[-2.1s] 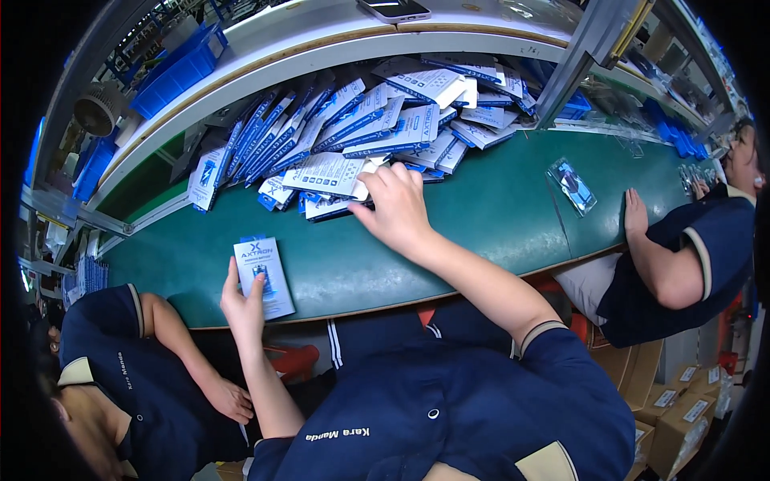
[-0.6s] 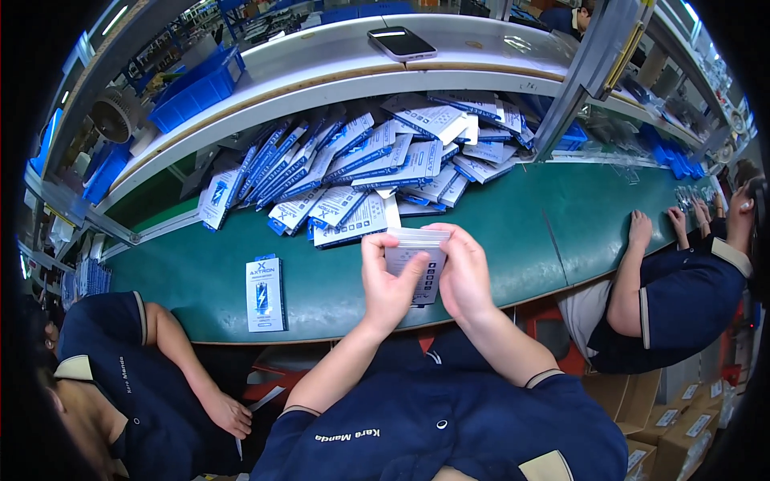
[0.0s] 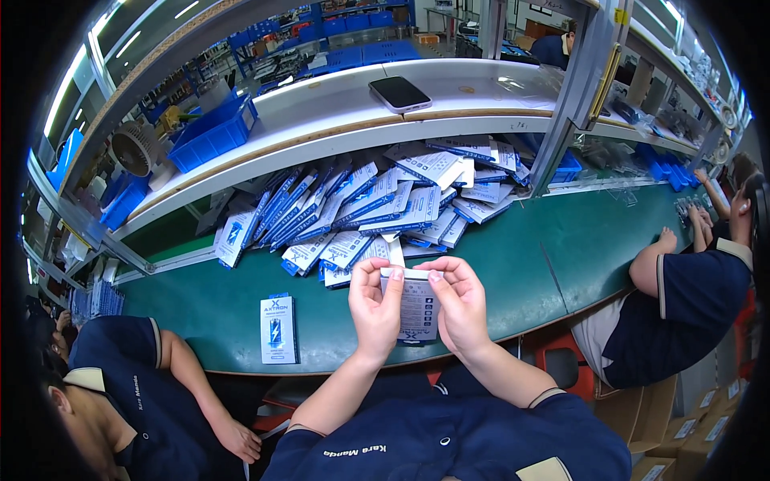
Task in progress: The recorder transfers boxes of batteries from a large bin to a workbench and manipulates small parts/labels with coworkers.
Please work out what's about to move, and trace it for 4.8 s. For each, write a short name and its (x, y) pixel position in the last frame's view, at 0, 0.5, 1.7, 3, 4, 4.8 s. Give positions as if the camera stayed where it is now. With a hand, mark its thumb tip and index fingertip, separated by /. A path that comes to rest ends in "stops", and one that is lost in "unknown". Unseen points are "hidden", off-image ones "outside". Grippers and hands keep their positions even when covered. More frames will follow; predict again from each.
white and blue battery box: (414, 305) (418, 306) (250, 305) (248, 319) stops
left hand: (399, 273)/(389, 265) (403, 284)/(387, 286) (267, 322)/(238, 299) (344, 310)/(334, 289) (436, 336)/(427, 363) (446, 370)/(454, 325)
right hand: (432, 275)/(433, 267) (415, 289)/(438, 284) (397, 303)/(403, 299) (395, 308)/(401, 305) (408, 304)/(392, 327) (398, 313)/(395, 301)

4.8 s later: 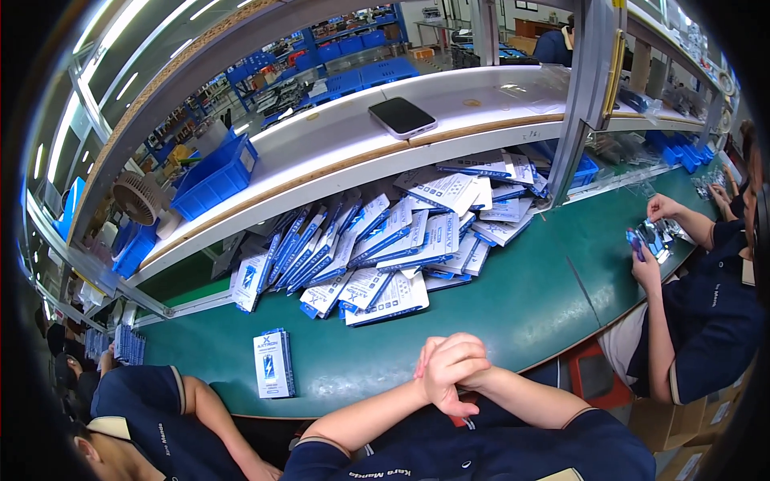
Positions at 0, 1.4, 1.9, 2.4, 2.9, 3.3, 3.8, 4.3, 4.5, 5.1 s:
left hand: (480, 405)/(486, 358) (454, 328)/(471, 328) (436, 321)/(440, 326) (438, 315)/(447, 322) (442, 311)/(451, 314) (442, 306)/(454, 314) (456, 323)/(468, 323) (488, 366)/(489, 356) (482, 363)/(491, 347) (486, 355)/(490, 345)
right hand: (427, 347)/(423, 335) (466, 313)/(451, 343) (443, 328)/(434, 360) (456, 317)/(448, 352) (454, 317)/(444, 346) (453, 317)/(444, 345) (444, 336)/(440, 374) (496, 373)/(492, 381) (537, 415)/(526, 413) (502, 427)/(500, 391)

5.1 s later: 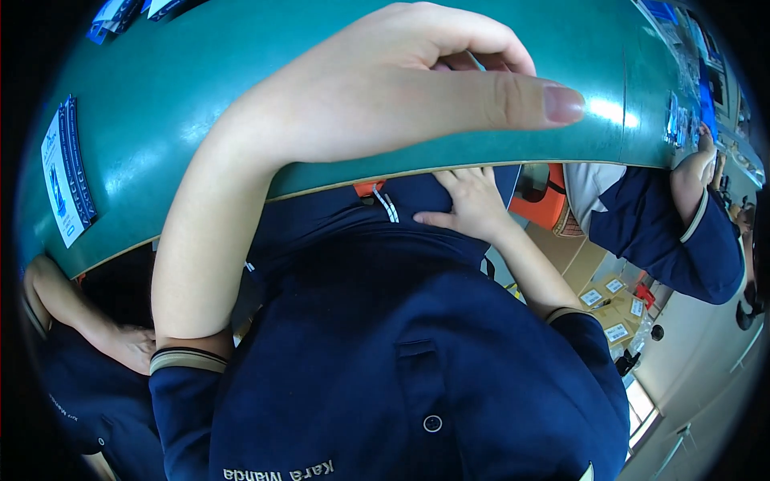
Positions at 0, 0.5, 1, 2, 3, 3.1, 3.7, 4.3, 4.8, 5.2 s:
white and blue battery box: outside outside outside outside outside outside outside outside outside (395, 52)
left hand: (536, 120)/(519, 91) (525, 113)/(515, 90) (526, 101)/(514, 82) (642, 57)/(547, 93) outside/(537, 42) outside/(542, 54) outside/(531, 20) (457, 19)/(459, 9) outside (412, 110)/(424, 36)
right hand: (429, 210)/(435, 153) (489, 176)/(488, 159) (439, 201)/(430, 183) (450, 140)/(446, 124) (257, 211)/(247, 201) (289, 189)/(278, 175) (377, 138)/(370, 125) (505, 217)/(495, 212) (598, 38)/(602, 43) (644, 80)/(656, 87)

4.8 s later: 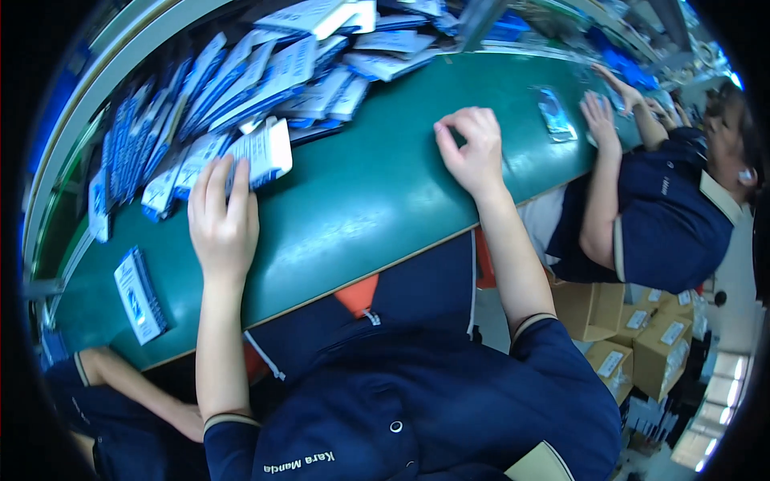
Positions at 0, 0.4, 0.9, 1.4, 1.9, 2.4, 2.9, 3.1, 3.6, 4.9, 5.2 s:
white and blue battery box: (247, 159) (319, 220) (323, 224) (328, 212) (308, 244) (294, 260) (284, 262) (276, 256) (152, 268) (140, 293) (140, 293)
battery in shiny wrapper: (555, 114) (553, 107) (407, 203) hidden hidden hidden hidden hidden hidden hidden hidden
white and blue battery box: (200, 165) (200, 165) (200, 165) (200, 165) (200, 165) (200, 165) (200, 165) (200, 165) (200, 165) (310, 231) (311, 224)
left hand: (244, 195)/(250, 162) (339, 250)/(324, 209) (336, 252)/(324, 191) (348, 241)/(312, 174) (278, 208)/(244, 190) (267, 223)/(247, 211) (247, 229)/(238, 226) (245, 225)/(227, 228) (148, 289)/(117, 263) (353, 250)/(344, 199) (353, 244)/(347, 195)
right hand: (446, 126)/(453, 126) (537, 109)/(553, 104) (417, 230)/(411, 180) (385, 206)/(387, 127) (323, 223)/(302, 206) (305, 241)/(343, 218) (287, 259)/(324, 247) (274, 248)/(314, 237) (248, 279)/(245, 256) (454, 158)/(458, 147) (453, 158)/(458, 147)

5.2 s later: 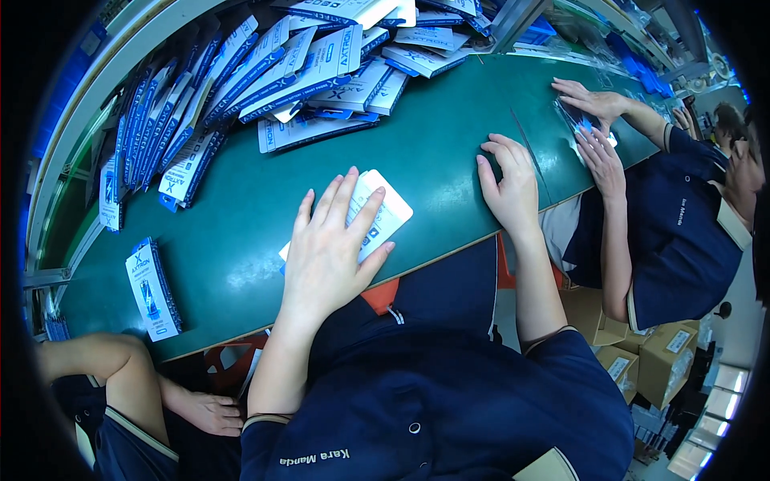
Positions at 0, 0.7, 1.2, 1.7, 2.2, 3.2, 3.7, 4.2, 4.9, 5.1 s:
white and blue battery box: (350, 222) (350, 223) (351, 223) (351, 235) (349, 237) (349, 236) (347, 237) (349, 236) (345, 220) (327, 253)
battery in shiny wrapper: (570, 117) (570, 117) (570, 117) (570, 117) (503, 106) (424, 179) (421, 183) (429, 187) hidden hidden
right hand: (483, 159)/(488, 148) (482, 158)/(489, 148) (480, 159)/(488, 147) (478, 160)/(486, 145) (488, 109)/(499, 87) (432, 207)/(448, 145) (435, 211)/(446, 144) (439, 213)/(454, 158) (401, 221)/(364, 175) (367, 200)/(342, 184)

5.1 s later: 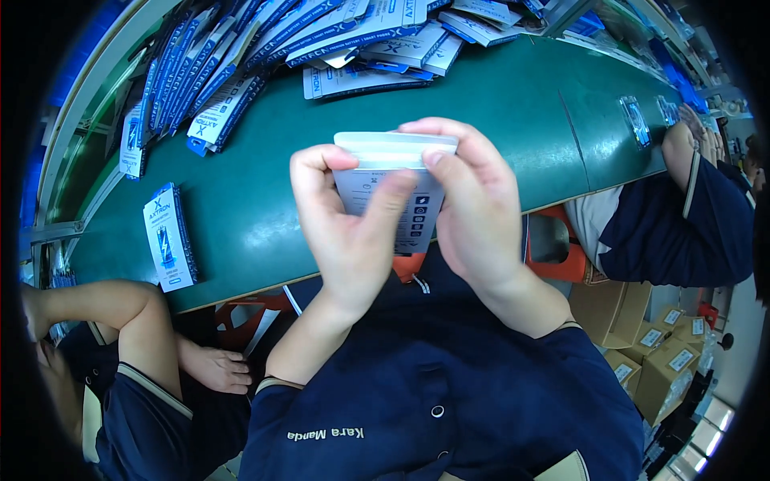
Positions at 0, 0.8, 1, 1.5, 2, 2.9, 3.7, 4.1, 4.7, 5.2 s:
white and blue battery box: (392, 192) (393, 211) (350, 207) (168, 231) (165, 240) stops
white and blue battery box: (367, 20) (367, 20) (367, 20) (376, 35) (382, 157) (393, 170) (397, 181) (405, 225) (381, 211) (383, 187)
battery in shiny wrapper: (635, 121) (635, 121) (635, 121) (635, 121) (635, 121) (629, 113) (549, 125) (544, 135) (441, 195) hidden
left hand: (418, 180)/(346, 149) (335, 182)/(322, 184) (274, 180)/(305, 158) (165, 233)/(140, 225) (402, 248)/(391, 172) (404, 250)/(405, 187) (401, 253)/(409, 197) (389, 248)/(403, 214) (389, 243)/(391, 169) (407, 184)/(345, 162)
right hand: (432, 148)/(405, 130) (385, 196)/(424, 171) (357, 282)/(371, 275) (433, 56)/(421, 39) (581, 109)/(596, 98) (618, 114)/(640, 113) (535, 147)/(556, 102) (535, 158)/(548, 113) (422, 246)/(415, 151) (413, 155)/(378, 139)

